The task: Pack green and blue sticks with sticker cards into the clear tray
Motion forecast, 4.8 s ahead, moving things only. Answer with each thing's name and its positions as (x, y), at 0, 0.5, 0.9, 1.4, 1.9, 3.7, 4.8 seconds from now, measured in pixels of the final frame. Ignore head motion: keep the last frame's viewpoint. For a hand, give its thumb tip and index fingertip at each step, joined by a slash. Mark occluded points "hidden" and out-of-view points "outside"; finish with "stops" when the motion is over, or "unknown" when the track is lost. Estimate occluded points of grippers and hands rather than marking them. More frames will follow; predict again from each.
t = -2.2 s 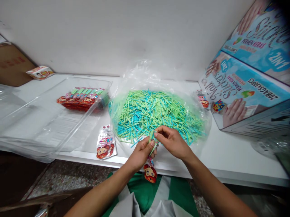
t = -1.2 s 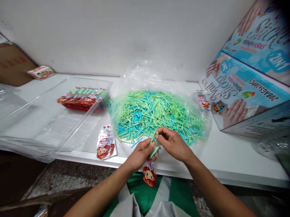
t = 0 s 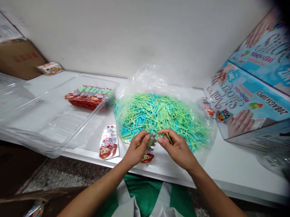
cartoon girl printed pouch: (148, 149) (148, 136) (95, 99) (92, 88) (96, 97) hidden hidden
small bunch of green and blue sticks: (151, 140) (149, 132) (95, 90) (95, 84) hidden hidden hidden
single green stick: (169, 138) (170, 127) (169, 125) (171, 127) (167, 125) hidden hidden
left hand: (151, 136)/(151, 142) (149, 140)/(148, 132) (98, 99)/(90, 89) (98, 88)/(91, 79) (101, 98)/(104, 93) (92, 110)/(93, 116) (106, 130)/(105, 128)
right hand: (161, 136)/(160, 136) (158, 127)/(156, 130) (159, 124)/(158, 126) (161, 127)/(161, 129) (158, 125)/(158, 127) (159, 131)/(155, 131) (165, 146)/(166, 145)

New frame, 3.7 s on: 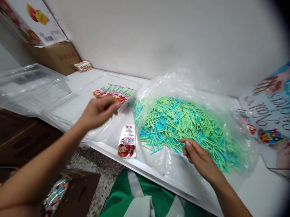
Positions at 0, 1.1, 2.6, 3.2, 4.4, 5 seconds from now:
cartoon girl printed pouch: (126, 142) (125, 142) (158, 150) (160, 155) stops
small bunch of green and blue sticks: hidden hidden (205, 140) (199, 134) (178, 156) (181, 154)
left hand: (121, 111)/(119, 116) (126, 130)/(125, 127) (158, 135)/(161, 136) (163, 137)/(165, 141) (160, 138)/(161, 140) (162, 140)/(163, 144)
right hand: (186, 143)/(178, 142) (187, 159)/(187, 158) (202, 139)/(203, 139) (195, 134)/(198, 136) (176, 157)/(175, 146) (178, 153)/(173, 147)

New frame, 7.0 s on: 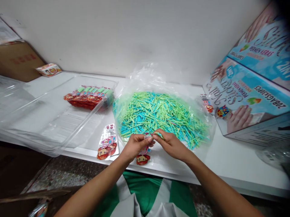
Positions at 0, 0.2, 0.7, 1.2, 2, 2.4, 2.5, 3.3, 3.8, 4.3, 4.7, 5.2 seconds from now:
cartoon girl printed pouch: (144, 151) (144, 149) (147, 143) (148, 144) (146, 157) (145, 166) (145, 166) (146, 163) (145, 165) stops
small bunch of green and blue sticks: (157, 134) (160, 134) (158, 137) (159, 136) (159, 142) (161, 141) (159, 141) (157, 135) stops
left hand: (154, 139)/(154, 141) (154, 140)/(152, 142) (153, 140)/(154, 141) (154, 141)/(155, 143) (160, 148)/(159, 146) (164, 147)/(162, 155) (164, 145)/(162, 153) (158, 140)/(162, 147) (158, 139)/(161, 145) (159, 140)/(163, 146) stops
right hand: (155, 136)/(155, 141) (158, 136)/(155, 133) (161, 142)/(152, 131) (159, 140)/(152, 134) (166, 146)/(153, 126) (156, 129)/(150, 128) (155, 126)/(151, 129) (162, 137)/(162, 138) (162, 137)/(162, 138) (162, 134)/(163, 135) (162, 132)/(159, 133) (161, 132)/(157, 130)

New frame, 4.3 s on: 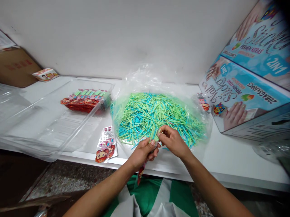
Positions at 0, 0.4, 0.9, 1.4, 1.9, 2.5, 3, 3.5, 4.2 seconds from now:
cartoon girl printed pouch: (143, 166) (143, 166) (142, 166) (142, 167) (143, 165) (147, 151) (144, 143) (143, 131) (80, 91)
small bunch of green and blue sticks: (155, 135) (154, 135) (154, 137) (155, 138) (154, 139) (147, 132) (143, 139) (143, 127) (83, 87)
left hand: (155, 140)/(160, 146) (155, 140)/(160, 146) (155, 141)/(160, 148) (156, 142)/(161, 149) (155, 142)/(157, 150) (149, 137)/(151, 141) (148, 145)/(145, 126) (143, 139)/(142, 131) (83, 90)/(79, 87)
right hand: (158, 134)/(159, 135) (158, 132)/(156, 133) (157, 132)/(154, 130) (158, 136)/(156, 133) (155, 135)/(154, 136) (154, 136)/(153, 140) (151, 134)/(148, 136) (152, 124)/(151, 125) (157, 122)/(156, 123)

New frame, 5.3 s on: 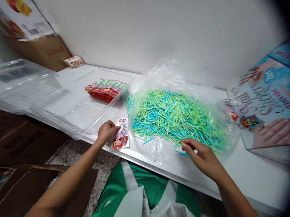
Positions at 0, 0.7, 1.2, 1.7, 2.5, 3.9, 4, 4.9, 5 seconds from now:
cartoon girl printed pouch: (120, 134) (120, 134) (132, 153) (145, 153) (147, 145) (151, 140) (160, 143) (155, 145) (157, 145)
small bunch of green and blue sticks: hidden hidden (188, 143) (186, 131) (183, 132) (161, 141) (162, 141) (170, 143) (170, 145)
left hand: (120, 126)/(114, 127) (116, 123)/(116, 122) (138, 131)/(134, 130) (151, 134)/(150, 132) (152, 127)/(151, 126) (154, 125)/(152, 123) (162, 125)/(158, 124) (155, 126)/(151, 126) (155, 128)/(152, 127)
right hand: (183, 146)/(179, 146) (190, 150)/(186, 149) (187, 146)/(186, 144) (188, 133)/(188, 134) (182, 131)/(177, 134) (166, 145)/(166, 146) (164, 146)/(163, 147) (168, 144)/(166, 145) (168, 146)/(166, 145)

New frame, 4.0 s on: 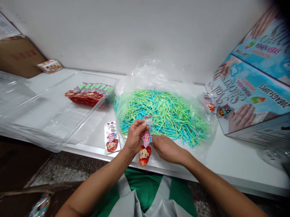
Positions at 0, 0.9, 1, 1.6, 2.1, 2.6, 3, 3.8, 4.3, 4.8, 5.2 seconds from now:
cartoon girl printed pouch: (146, 142) (142, 144) (143, 144) (144, 148) (144, 150) (147, 151) (146, 146) (146, 156) (146, 163) (149, 160) (150, 160)
small bunch of green and blue sticks: (151, 139) (158, 140) (158, 142) (158, 135) (158, 134) (159, 134) (159, 137) (158, 137) (156, 137) (156, 143) (157, 141)
left hand: (147, 124)/(144, 123) (140, 126)/(137, 126) (141, 127)/(138, 127) (151, 135)/(152, 137) (156, 139)/(153, 141) (157, 144)/(158, 141) (154, 142)/(154, 142) (157, 148)/(156, 147) (160, 142)/(158, 147) (158, 138)/(158, 144) (159, 141)/(160, 147)
right hand: (152, 144)/(152, 145) (156, 142)/(154, 143) (156, 143)/(154, 142) (161, 138)/(162, 142) (158, 138)/(159, 139) (158, 138)/(159, 140) (161, 144)/(157, 140) (162, 149)/(150, 136) (156, 125)/(153, 129) (161, 137)/(162, 139) (160, 136)/(157, 137)

